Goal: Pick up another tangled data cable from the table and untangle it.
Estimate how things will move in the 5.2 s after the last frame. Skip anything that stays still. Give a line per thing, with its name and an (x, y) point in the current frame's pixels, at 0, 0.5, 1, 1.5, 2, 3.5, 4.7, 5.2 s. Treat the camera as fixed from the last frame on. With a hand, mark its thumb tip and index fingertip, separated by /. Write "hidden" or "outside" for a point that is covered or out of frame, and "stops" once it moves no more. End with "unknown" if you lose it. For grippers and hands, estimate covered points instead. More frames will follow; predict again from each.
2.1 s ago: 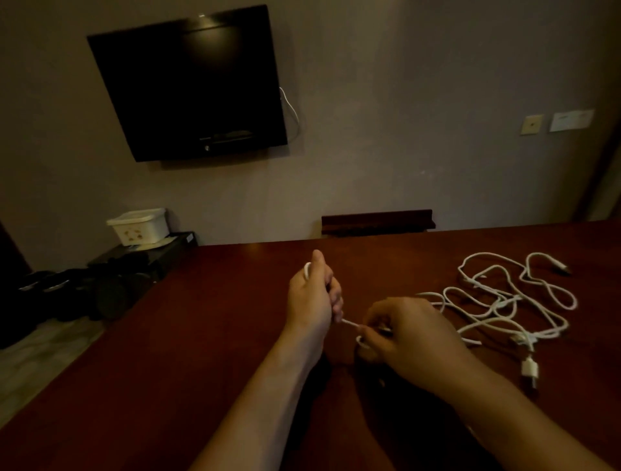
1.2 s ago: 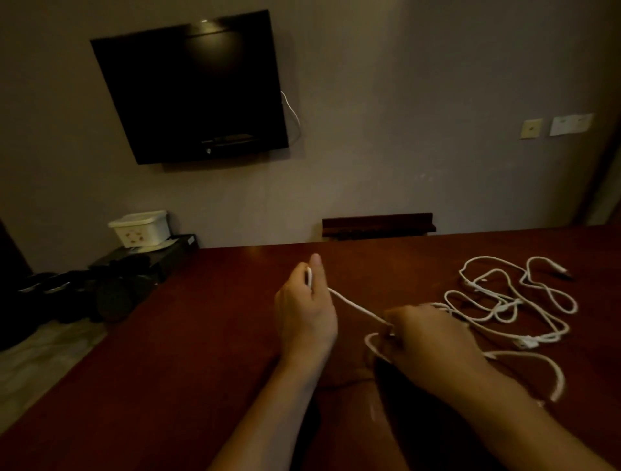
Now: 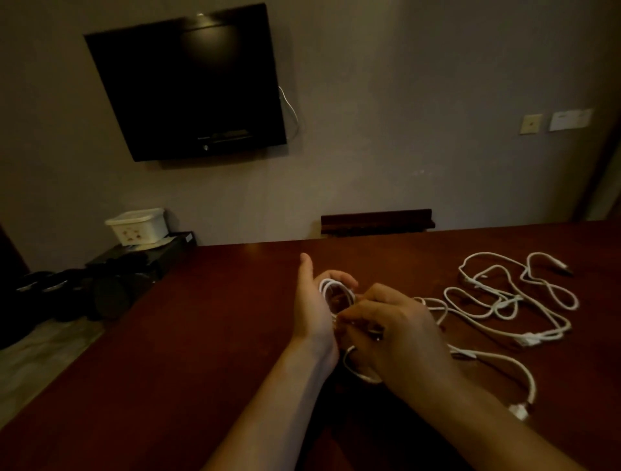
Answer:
white data cable: (336, 299) (335, 309) (349, 312) (367, 305) (360, 303) (371, 304) (369, 303) (328, 285)
left hand: (304, 256)/(354, 292) (312, 253)/(336, 295) (317, 251)/(354, 286) (359, 264)/(379, 276) (345, 263)/(381, 279) (273, 262)/(301, 279) (312, 273)/(339, 296) (313, 263)/(341, 275)
right hand: (345, 330)/(334, 312) (356, 300)/(343, 303) (361, 301)/(348, 312) (381, 287)/(370, 291) (375, 286)/(364, 289) (451, 271)/(436, 265) (399, 278)/(410, 290) (353, 303)/(343, 286)

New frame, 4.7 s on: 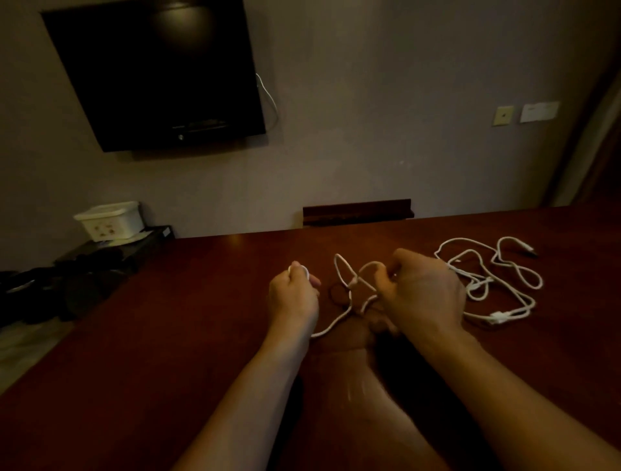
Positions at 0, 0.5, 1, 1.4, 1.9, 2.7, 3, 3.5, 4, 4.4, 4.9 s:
white data cable: (347, 289) (306, 272) (325, 286) (320, 299) (338, 300) (337, 295) (341, 300) (322, 275) (320, 270) (311, 286) (294, 283)
left hand: (291, 261)/(318, 283) (291, 251)/(319, 262) (312, 254)/(342, 278) (308, 257)/(326, 286) (330, 269)/(349, 297) (335, 258)/(361, 289) (347, 269)/(363, 290) (309, 252)/(327, 275) (337, 256)/(345, 280) (286, 252)/(313, 263) (280, 249)/(298, 266)
right hand: (377, 264)/(387, 275) (331, 289)/(321, 273) (339, 319)/(336, 316) (348, 303)/(345, 309) (354, 298)/(355, 281) (364, 268)/(362, 273) (364, 275)/(356, 271) (347, 284)/(346, 285) (342, 295)/(336, 295) (332, 306)/(325, 315) (340, 306)/(336, 311)

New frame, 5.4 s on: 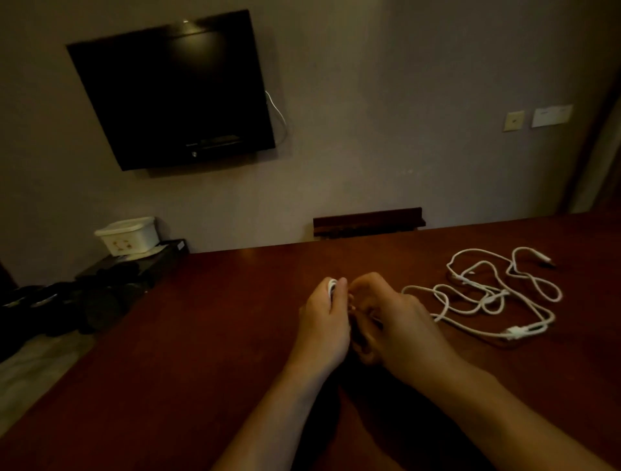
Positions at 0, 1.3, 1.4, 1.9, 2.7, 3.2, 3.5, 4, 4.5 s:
white data cable: (333, 289) (344, 295) (341, 293) (316, 280) (338, 338) (332, 336) (337, 334) (343, 290) (313, 280)
left hand: (342, 276)/(355, 299) (347, 281)/(347, 281) (342, 285)/(349, 285) (323, 273)/(340, 283) (309, 269)/(331, 285) (300, 263)/(322, 281) (321, 268)/(338, 294) (353, 275)/(357, 303) (318, 263)/(327, 278)
right hand: (355, 315)/(347, 289) (361, 292)/(361, 292) (356, 297)/(356, 297) (337, 335)/(323, 290) (372, 329)/(365, 269) (348, 332)/(346, 335) (361, 315)/(363, 306) (356, 305)/(352, 293) (358, 302)/(351, 294)

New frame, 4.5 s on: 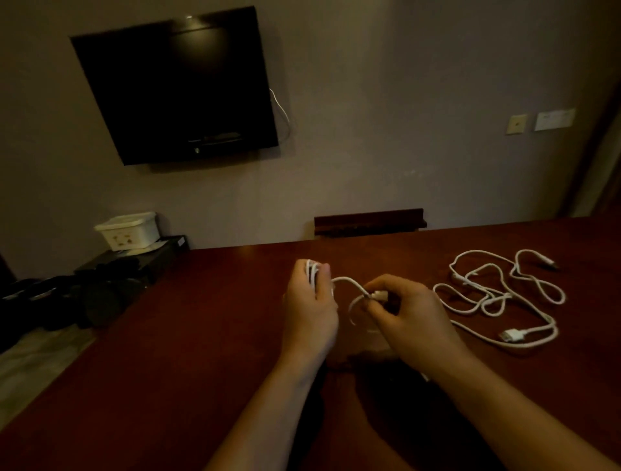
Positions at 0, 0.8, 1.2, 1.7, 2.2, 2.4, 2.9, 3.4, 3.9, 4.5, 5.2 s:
white data cable: (318, 278) (301, 278) (320, 286) (319, 279) (326, 303) (330, 302) (351, 296) (369, 317) (374, 311) (383, 302) (347, 314)
left hand: (324, 261)/(333, 276) (305, 255)/(320, 284) (294, 252)/(332, 292) (329, 269)/(344, 281) (312, 268)/(330, 280) (316, 268)/(335, 279) (333, 265)/(353, 262) (365, 276)/(367, 310) (351, 262)/(354, 310) (355, 261)/(381, 300) (338, 271)/(330, 294)
right hand: (363, 301)/(357, 292) (347, 319)/(352, 317) (375, 275)/(363, 280) (342, 317)/(341, 328) (352, 328)/(345, 324) (366, 304)/(358, 299) (358, 277)/(335, 281) (371, 304)/(360, 305) (390, 281)/(356, 306) (368, 300)/(365, 300) (345, 321)/(334, 309)

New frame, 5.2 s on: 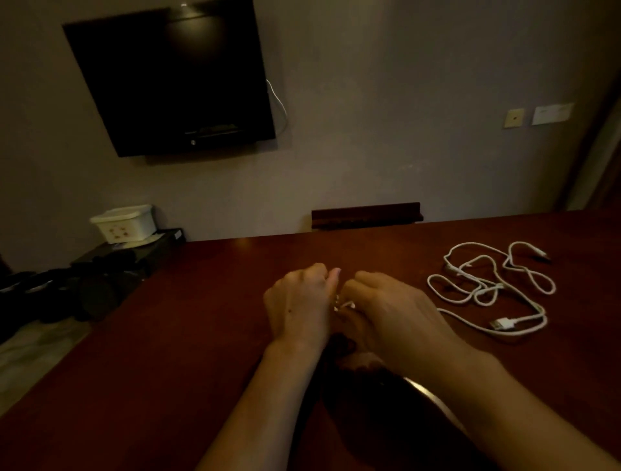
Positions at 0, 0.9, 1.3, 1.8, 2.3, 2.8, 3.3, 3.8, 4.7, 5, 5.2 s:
white data cable: (343, 304) (371, 262) (356, 268) (355, 268) (351, 267) (357, 262) (364, 270) (368, 274) (364, 290) (361, 298) (360, 300)
left hand: (333, 261)/(325, 284) (359, 259)/(368, 278) (351, 264)/(356, 276) (348, 279)/(358, 264) (353, 266)/(351, 259) (353, 265)/(355, 250) (355, 270)/(373, 264) (368, 271)/(362, 247) (362, 278)/(366, 272) (358, 285)/(363, 286) (354, 278)/(356, 279)
right hand: (340, 310)/(329, 299) (371, 271)/(357, 274) (357, 283)/(351, 284) (358, 286)/(352, 271) (361, 277)/(358, 267) (364, 276)/(362, 262) (362, 284)/(368, 257) (369, 269)/(362, 261) (366, 278)/(352, 277) (364, 286)/(350, 283) (364, 286)/(354, 280)

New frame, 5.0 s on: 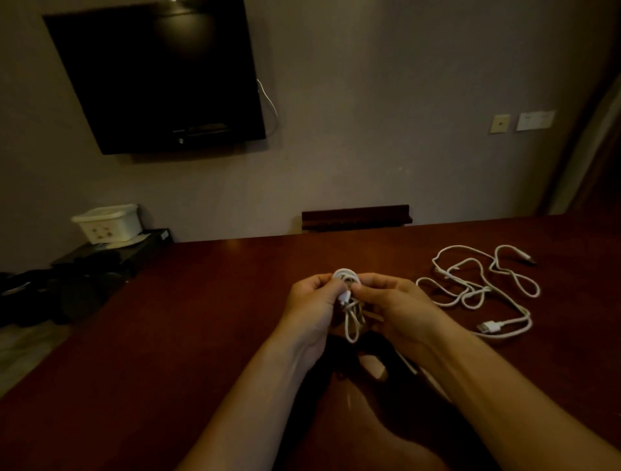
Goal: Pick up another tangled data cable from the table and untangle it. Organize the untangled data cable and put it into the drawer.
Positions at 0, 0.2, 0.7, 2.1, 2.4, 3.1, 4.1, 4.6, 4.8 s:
white data cable: (349, 301) (349, 303) (342, 292) (375, 357) outside outside outside outside outside
left hand: (347, 288)/(352, 289) (342, 281)/(345, 282) (339, 277)/(342, 265) unknown
right hand: (353, 289)/(339, 286) (353, 289)/(343, 284) (349, 291)/(342, 259) (399, 372)/(377, 341) outside/(390, 461) outside unknown

